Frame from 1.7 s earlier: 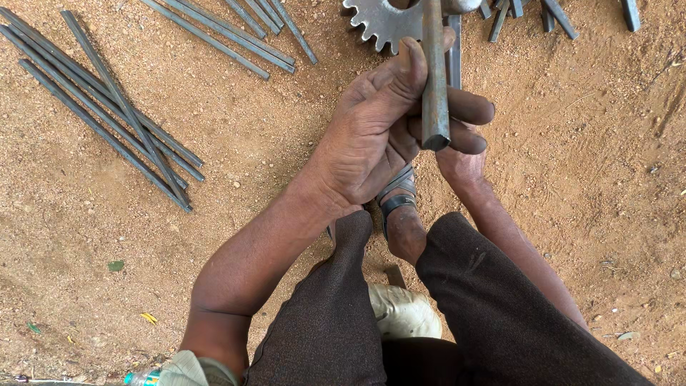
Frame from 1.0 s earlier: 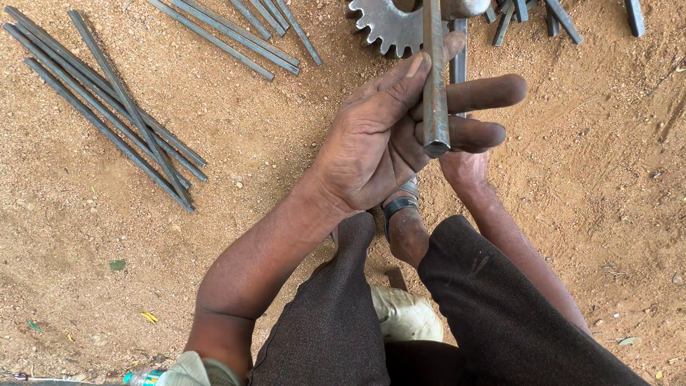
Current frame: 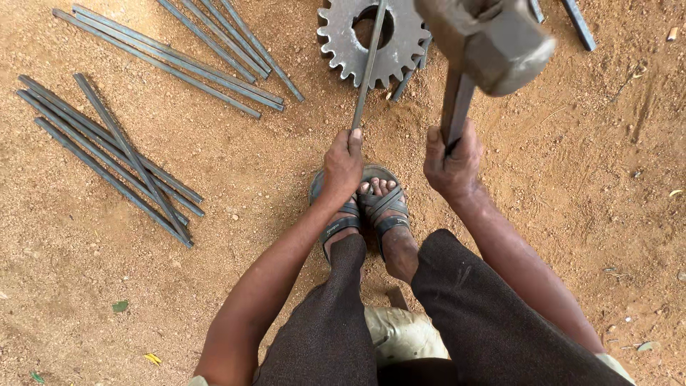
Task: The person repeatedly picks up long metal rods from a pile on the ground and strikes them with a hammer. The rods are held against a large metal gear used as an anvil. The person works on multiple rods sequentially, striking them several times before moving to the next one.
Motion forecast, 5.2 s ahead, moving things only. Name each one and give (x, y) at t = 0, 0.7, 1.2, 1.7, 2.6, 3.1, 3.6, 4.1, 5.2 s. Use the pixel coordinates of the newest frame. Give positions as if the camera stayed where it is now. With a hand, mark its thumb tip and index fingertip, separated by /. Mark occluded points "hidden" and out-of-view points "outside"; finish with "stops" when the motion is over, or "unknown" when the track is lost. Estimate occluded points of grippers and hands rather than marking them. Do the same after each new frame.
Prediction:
steel hammer: (467, 70) (421, 74) (417, 87) (424, 46) outside (420, 53) (421, 45) (421, 47) (423, 59)
long metal rod: (370, 66) (363, 61) (183, 24) (357, 90) (360, 67) (362, 43) (370, 82) (365, 36) (361, 66)
left hand: (357, 133)/(358, 144) (356, 119)/(372, 111) outside (350, 127)/(353, 125) (344, 124)/(337, 110) (351, 107)/(350, 116) (364, 167)/(381, 156) (349, 88)/(384, 72) (338, 92)/(378, 77)
right hand: (433, 124)/(442, 129) (422, 149)/(435, 156) (420, 155)/(426, 165) (423, 137)/(431, 154) (446, 92)/(451, 102) (422, 135)/(428, 147) (424, 130)/(432, 141) (420, 132)/(435, 140) (423, 138)/(435, 144)

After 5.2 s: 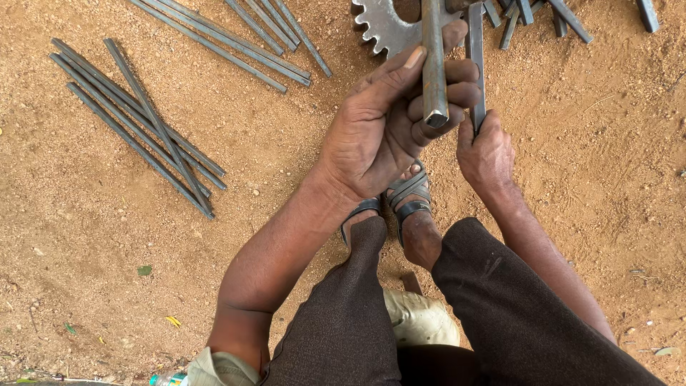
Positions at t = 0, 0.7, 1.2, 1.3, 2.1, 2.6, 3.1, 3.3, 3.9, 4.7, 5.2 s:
steel hammer: (475, 30) (472, 34) (501, 32) (441, 14) (467, 40) hidden hidden hidden hidden (480, 37) (474, 39)
long metal rod: (432, 27) (412, 55) (414, 23) (412, 26) (443, 67) (467, 74) (476, 85) (462, 91) (453, 98) (154, 124) hidden
left hand: (403, 57)/(447, 41) (400, 110)/(418, 95) (398, 86)/(405, 96) (399, 83)/(403, 92) (421, 79)/(453, 105) (446, 50)/(481, 62) (478, 92)/(488, 95) (452, 78)/(475, 99) (433, 58)/(471, 82) (191, 159)/(155, 176) (199, 165)/(194, 176)
right hand: (465, 119)/(476, 126) (465, 122)/(474, 134) (467, 99)/(477, 106) (453, 103)/(462, 114) (453, 128)/(467, 134) (455, 134)/(469, 135) (453, 136)/(467, 135) (453, 136)/(468, 134) (459, 134)/(473, 129) (473, 125)/(480, 131) (467, 123)/(476, 130)

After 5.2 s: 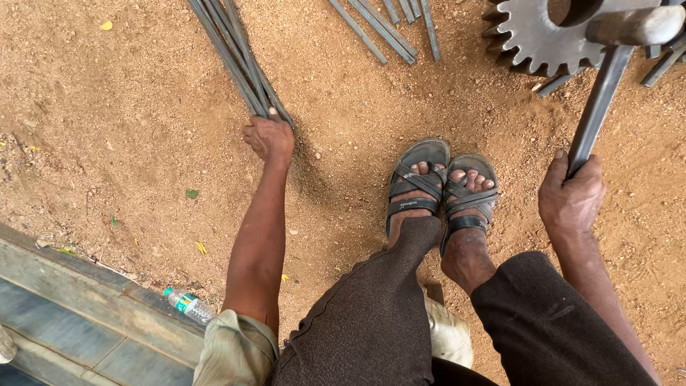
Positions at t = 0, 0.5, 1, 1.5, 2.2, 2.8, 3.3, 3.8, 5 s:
steel hammer: (613, 66) (623, 67) (624, 71) (614, 89) (606, 74) (586, 73) (579, 85) (582, 77) (614, 95)
long metal rod: (349, 21) (349, 21) (318, 4) (436, 15) (488, 118) (484, 118) (459, 137) (464, 133) (519, 103)
left hand: (276, 111)/(268, 119) (332, 46)/(324, 55) (332, 26)/(339, 37) (388, 106)/(385, 114) (426, 147)/(420, 160) (426, 144)/(415, 159) (422, 136)/(411, 168) (424, 136)/(415, 165) (461, 141)/(454, 135)
right hand: (565, 154)/(572, 164) (570, 153)/(576, 163) (569, 157)/(576, 172) (576, 148)/(589, 157) (586, 141)/(584, 155) (566, 144)/(572, 159) (562, 148)/(568, 163) (564, 144)/(568, 160) (580, 162)/(584, 178)

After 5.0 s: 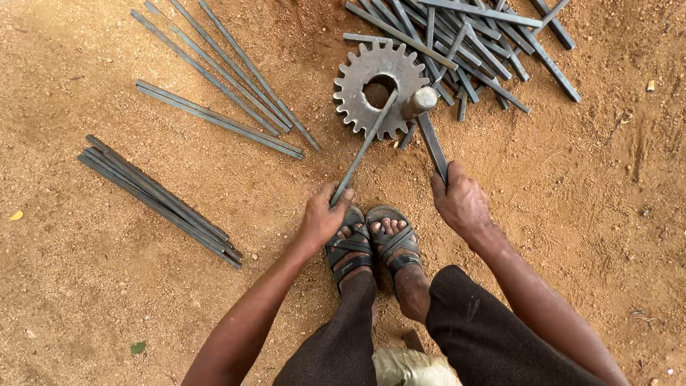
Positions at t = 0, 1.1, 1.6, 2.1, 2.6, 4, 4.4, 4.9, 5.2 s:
steel hammer: (426, 127) (407, 119) (407, 132) (423, 118) (408, 129) (422, 127) (424, 126) (411, 129) (525, 133)
long metal rod: (359, 157) (347, 176) (344, 183) (349, 174) (346, 179) (386, 98) (383, 101) (377, 109) (381, 97)
left hand: (350, 194)/(345, 192) (333, 205)/(330, 199) (334, 208)/(330, 202) (336, 209)/(331, 203) (338, 209)/(338, 204) (376, 136)/(402, 106) (367, 121)/(403, 107) (365, 166)/(365, 163) (368, 145)/(378, 160)
right hand: (434, 175)/(445, 184) (423, 165)/(432, 175) (418, 174)/(427, 183) (428, 161)/(437, 168) (426, 170)/(436, 177) (434, 176)/(442, 175) (431, 172)/(442, 176) (420, 177)/(432, 184) (449, 160)/(454, 156)

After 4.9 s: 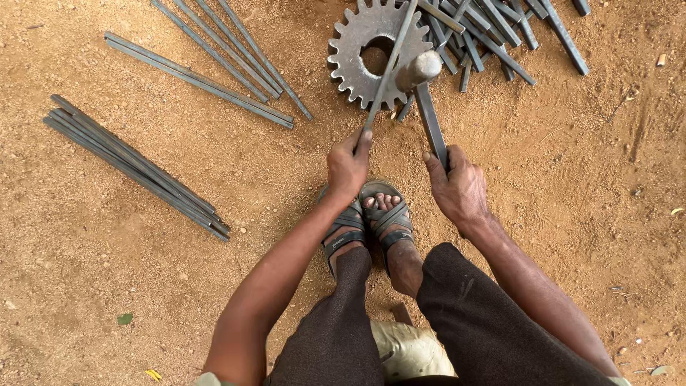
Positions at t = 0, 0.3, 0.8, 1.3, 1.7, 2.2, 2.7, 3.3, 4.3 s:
steel hammer: (424, 101) (565, 123) (487, 75) (453, 69) (435, 78) (429, 87) (422, 90) stops
long metal rod: (387, 73) (393, 59) (389, 59) (378, 73) (381, 76) (409, 78) (411, 80) (408, 79) (404, 88)
left hand: (369, 139)/(369, 134) (373, 114)/(383, 131) (366, 126)/(373, 143) (356, 144)/(363, 161) (360, 145)/(368, 165) (391, 102)/(432, 84) (387, 76)/(433, 61) (380, 76)/(428, 65) (391, 94)/(421, 95)
right hand: (429, 155)/(440, 164) (472, 146)/(476, 140) (449, 125)/(461, 124) (433, 119)/(446, 123) (430, 131)/(441, 139) (416, 153)/(432, 140) (419, 164)/(425, 150) (421, 165)/(433, 154) (421, 165)/(433, 150)

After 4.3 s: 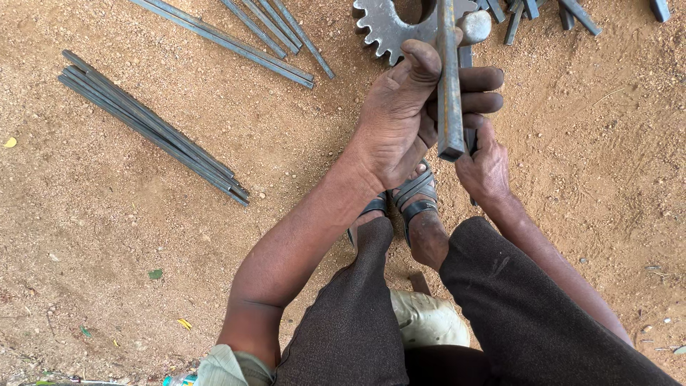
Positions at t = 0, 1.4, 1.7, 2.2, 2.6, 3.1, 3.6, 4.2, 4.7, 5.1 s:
steel hammer: (466, 56) (460, 21) (450, 65) (448, 83) (467, 13) (458, 27) (467, 22) stops
long metal rod: (447, 54) (381, 64) (385, 101) outside (396, 51) (434, 20) outside (426, 5) outside (438, 5)
left hand: (431, 63)/(466, 62) (356, 134)/(357, 121) (372, 144)/(394, 136) outside (393, 88)/(390, 55) (417, 87)/(457, 32) (400, 35)/(451, 15) (401, 45)/(445, 20) (394, 33)/outside (434, 56)/(448, 60)
right hand: (453, 139)/(469, 123) (453, 104)/(467, 105) (449, 131)/(461, 136) (448, 143)/(453, 148) (465, 90)/(468, 96) (458, 100)/(464, 106) (455, 106)/(454, 100) (457, 105)/(482, 87) (459, 101)/(476, 98) (447, 111)/(477, 81)

